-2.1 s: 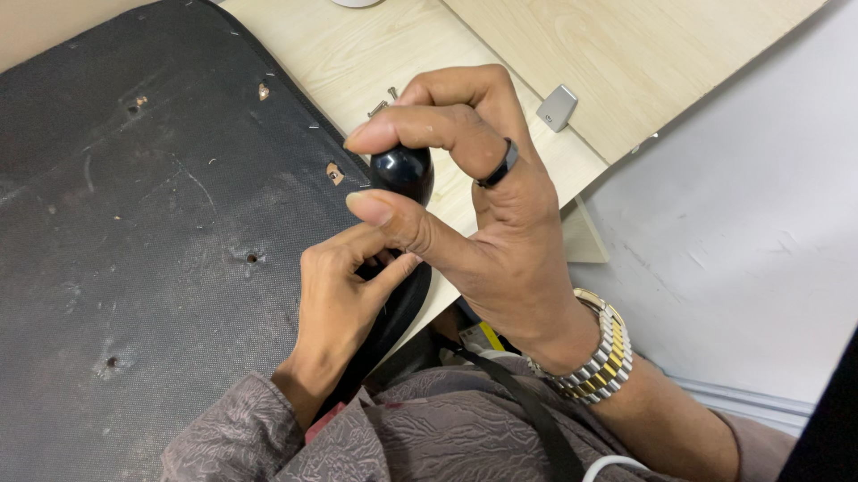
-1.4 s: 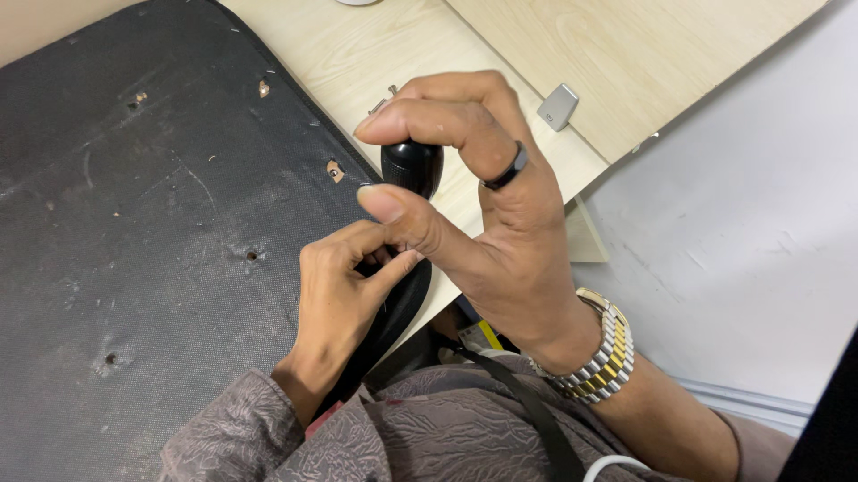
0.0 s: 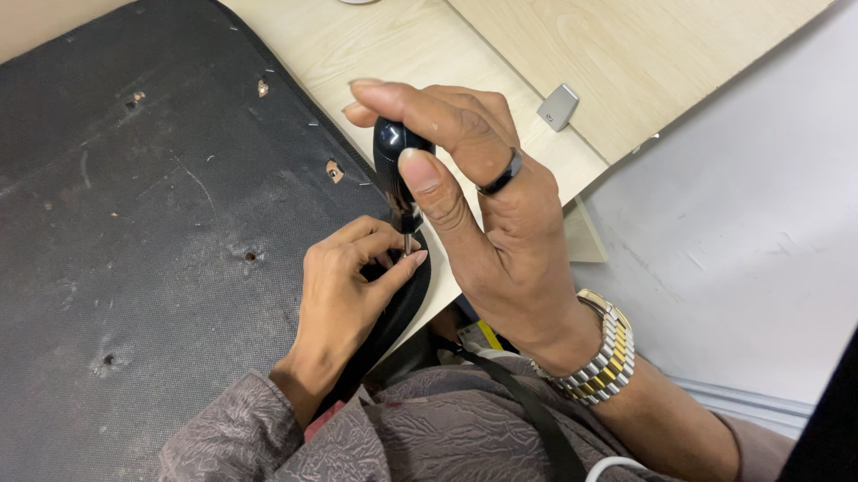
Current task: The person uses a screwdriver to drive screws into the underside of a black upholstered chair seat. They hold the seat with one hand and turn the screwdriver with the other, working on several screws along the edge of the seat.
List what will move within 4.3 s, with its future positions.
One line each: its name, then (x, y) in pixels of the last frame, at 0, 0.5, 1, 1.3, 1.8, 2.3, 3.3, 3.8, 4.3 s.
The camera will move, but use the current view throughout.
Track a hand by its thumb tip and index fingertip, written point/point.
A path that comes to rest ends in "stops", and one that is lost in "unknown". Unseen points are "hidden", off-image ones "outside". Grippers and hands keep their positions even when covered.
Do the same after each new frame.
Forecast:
black-handled screwdriver: (399, 170) (391, 159) (400, 178) (393, 155) (414, 182) (395, 159) (394, 161) (284, 153) (352, 144)
left hand: (420, 259)/(412, 245) (423, 254)/(413, 240) (414, 256)/(407, 245) (420, 256)/(403, 252) (415, 256)/(412, 239) (418, 260)/(404, 254) (420, 256)/(404, 249) (406, 248)/(399, 240) (406, 257)/(403, 242)
right hand: (402, 168)/(375, 105) (389, 172)/(371, 108) (358, 222)/(375, 149) (377, 183)/(362, 97) (355, 208)/(374, 136) (373, 186)/(382, 130) (374, 186)/(372, 117) (371, 224)/(350, 178) (356, 213)/(405, 102)

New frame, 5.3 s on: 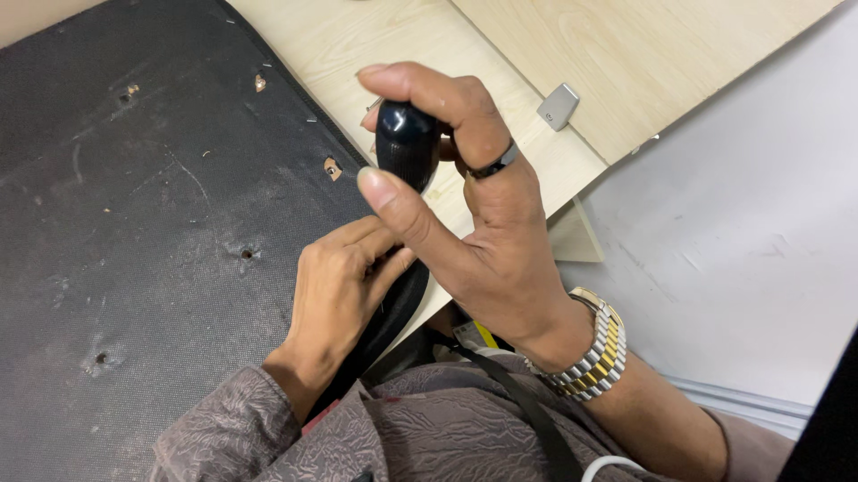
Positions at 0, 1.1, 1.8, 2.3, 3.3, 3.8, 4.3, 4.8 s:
black-handled screwdriver: (406, 151) (378, 146) (412, 154) (393, 158) (427, 174) (406, 154) (414, 151) (364, 153)
left hand: (411, 251)/(410, 228) (412, 250)/(403, 240) (418, 254)/(407, 246) (419, 250)/(407, 243) (415, 252)/(412, 232) (416, 249)/(404, 245) (418, 245)/(401, 244) (415, 241)/(406, 236)
right hand: (367, 186)/(380, 101) (375, 168)/(356, 115) (380, 163)/(382, 110) (402, 149)/(383, 97) (356, 189)/(383, 120) (374, 167)/(383, 103) (372, 162)/(380, 104) (417, 154)/(392, 102)

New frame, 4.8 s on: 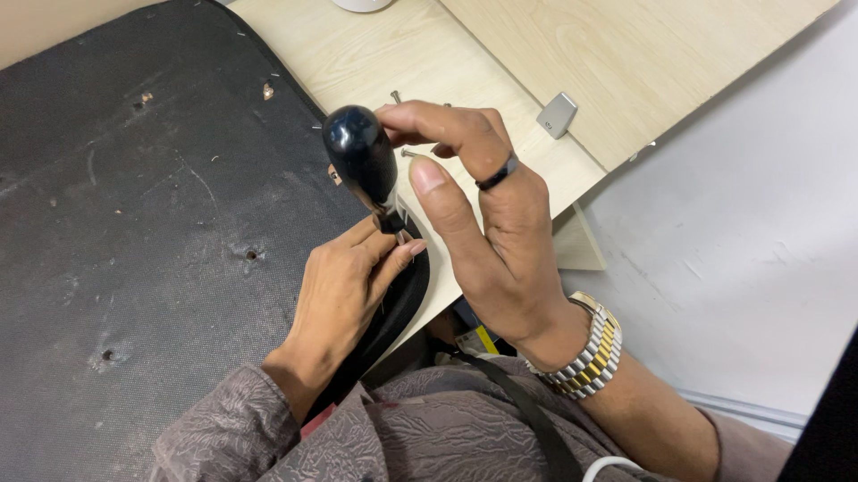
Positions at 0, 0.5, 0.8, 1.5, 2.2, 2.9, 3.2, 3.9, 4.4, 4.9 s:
black-handled screwdriver: (365, 163) (390, 151) (401, 154) (413, 160) (417, 152) (426, 147) (419, 162) (447, 208) (422, 195) (416, 248)
left hand: (416, 248)/(408, 243) (416, 251)/(404, 242) (416, 251)/(414, 237) (423, 255)/(419, 226) (426, 254)/(409, 251) (425, 242)/(423, 227) (417, 231)/(424, 225) (415, 251)/(421, 241) (416, 240)/(403, 242) (406, 268)/(415, 266)
right hand: (416, 165)/(392, 115) (378, 167)/(373, 106) (381, 164)/(371, 118) (366, 177)/(389, 123) (372, 167)/(382, 118) (447, 117)/(416, 98) (445, 123)/(405, 132) (418, 110)/(421, 235) (411, 136)/(398, 172) (384, 208)/(418, 278)

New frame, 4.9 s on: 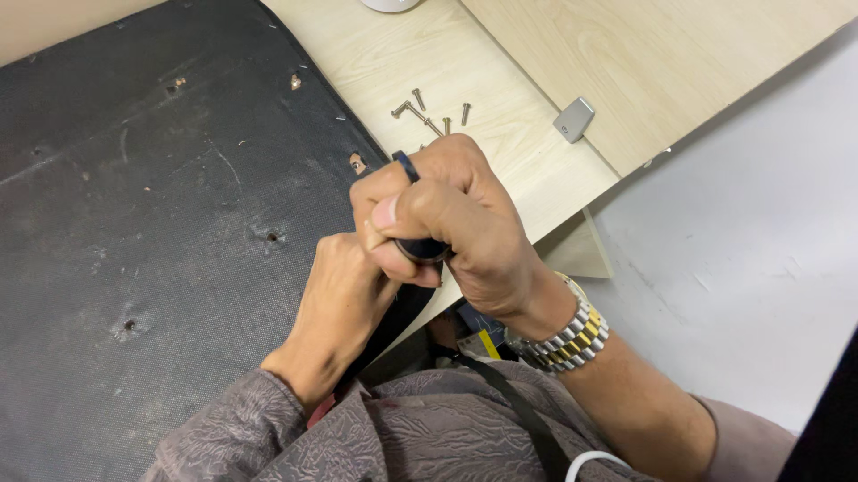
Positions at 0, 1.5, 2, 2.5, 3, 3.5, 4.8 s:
black-handled screwdriver: (422, 248) (396, 207) (411, 210) (390, 204) (405, 187) (408, 178) (468, 176)
left hand: (413, 267)/(422, 265) (426, 244)/(411, 249) (427, 250)/(415, 242) (426, 250)/(403, 262) (417, 254)/(408, 249) (423, 250)/(421, 241) (342, 255)/(342, 241)
right hand: (392, 206)/(423, 277) (381, 144)/(372, 200) (381, 106)/(405, 211) (335, 128)/(377, 220) (308, 180)/(387, 248) (353, 182)/(364, 194) (447, 174)/(454, 126)

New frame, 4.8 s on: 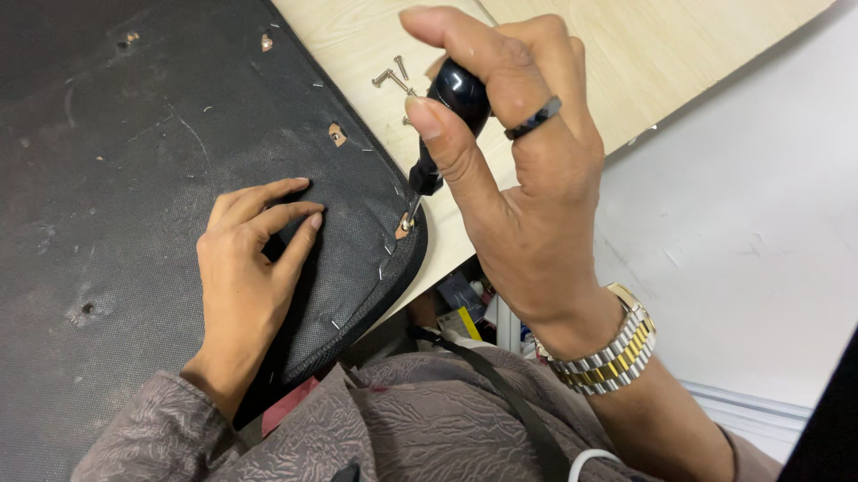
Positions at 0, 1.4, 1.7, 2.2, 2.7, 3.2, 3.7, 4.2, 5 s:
black-handled screwdriver: (449, 120) (443, 161) (455, 158) (432, 154) (446, 163) (455, 166) (436, 144) (451, 142) (429, 144)
metal screw: (406, 225) (391, 236) (391, 237) (391, 241) (391, 241) (391, 240) stops
left hand: (315, 221)/(315, 206) (324, 203)/(317, 166) stops
right hand: (425, 117)/(433, 59) (442, 117)/(456, 120) (416, 140)/(455, 137) (462, 117)/(426, 119) (462, 109)/(412, 89) (428, 128)/(429, 145) (362, 148)/(390, 117) (413, 137)/(413, 153) (406, 153)/(405, 91)

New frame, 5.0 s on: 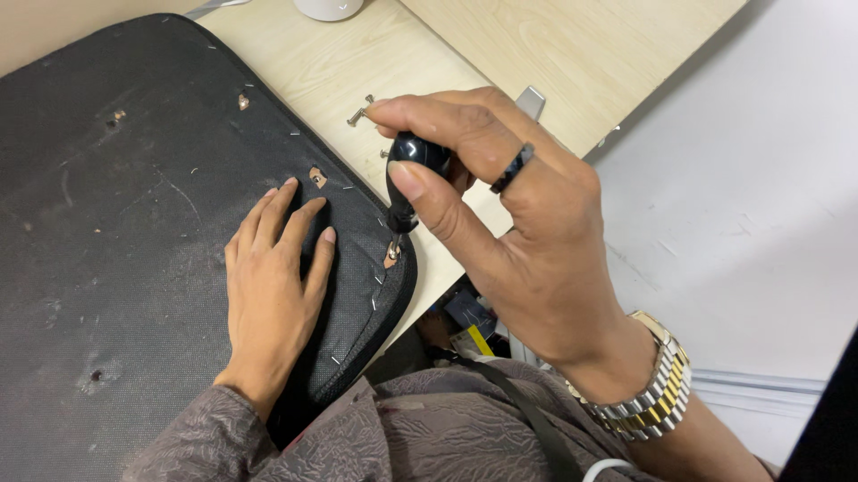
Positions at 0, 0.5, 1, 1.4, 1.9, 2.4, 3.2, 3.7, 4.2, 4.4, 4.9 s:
black-handled screwdriver: (413, 169) (406, 159) (405, 176) (417, 167) (432, 167) (449, 190) (405, 182) (421, 186) (400, 174) (404, 170) (409, 167)
left hand: (329, 235)/(317, 200) (329, 235)/(319, 203) (328, 236)/(319, 201) (330, 233)/(321, 201) (330, 233)/(321, 202) (331, 233)/(322, 202) (330, 234)/(322, 201) (329, 234)/(321, 201) (328, 233)/(320, 201) (330, 234)/(322, 202) (389, 220)/(412, 198)
right hand: (394, 178)/(387, 127) (385, 189)/(381, 108) (346, 207)/(354, 125) (395, 187)/(379, 138) (398, 176)/(404, 158) (398, 186)/(419, 189) (376, 190)/(363, 155) (362, 188)/(386, 178) (388, 199)/(382, 147) (401, 175)/(380, 144) (395, 144)/(369, 109)

